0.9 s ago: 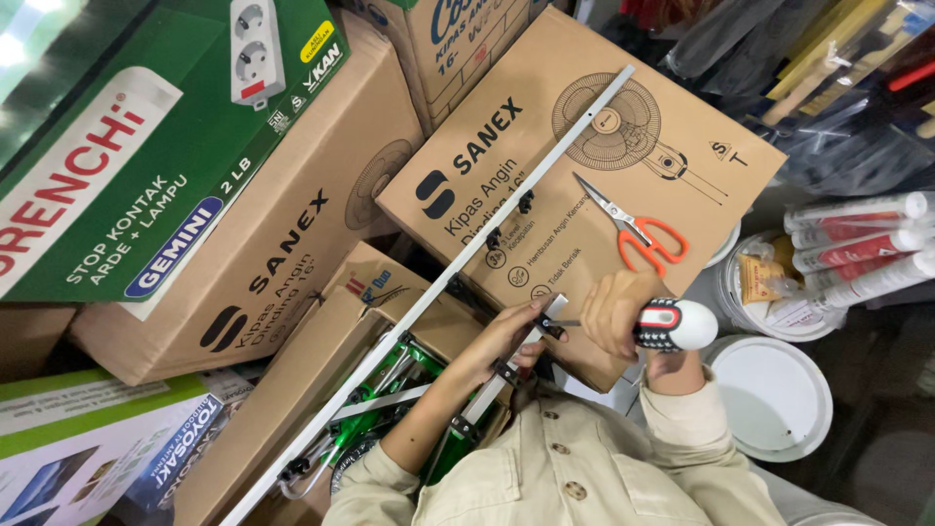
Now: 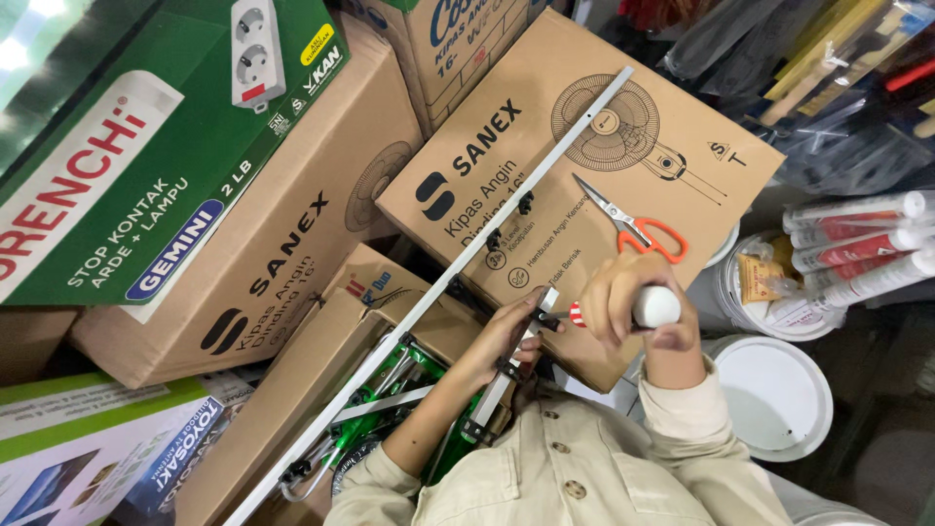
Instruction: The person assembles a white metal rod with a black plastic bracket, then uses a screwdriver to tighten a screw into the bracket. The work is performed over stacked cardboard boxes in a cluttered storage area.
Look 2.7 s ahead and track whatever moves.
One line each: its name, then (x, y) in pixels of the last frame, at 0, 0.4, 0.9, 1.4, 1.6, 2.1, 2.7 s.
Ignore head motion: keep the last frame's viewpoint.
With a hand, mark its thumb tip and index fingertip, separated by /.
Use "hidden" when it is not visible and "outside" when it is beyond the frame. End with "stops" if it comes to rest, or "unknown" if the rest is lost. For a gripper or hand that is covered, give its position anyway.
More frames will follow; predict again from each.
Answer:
screwdriver with red, black and white handle: (617, 311) (614, 319) (626, 320) (625, 304) (637, 317) (628, 335) (613, 347)
left hand: (531, 299)/(552, 289) (510, 286)/(527, 276) (531, 295)/(551, 284) (536, 300)/(552, 305) (542, 308)/(562, 296) (532, 299)/(542, 280) (528, 302)/(545, 283)
right hand: (667, 345)/(632, 327) (674, 330)/(654, 311) (660, 354)/(638, 336) (662, 323)/(631, 294) (683, 360)/(642, 336) (624, 330)/(625, 320) (629, 368)/(624, 350)

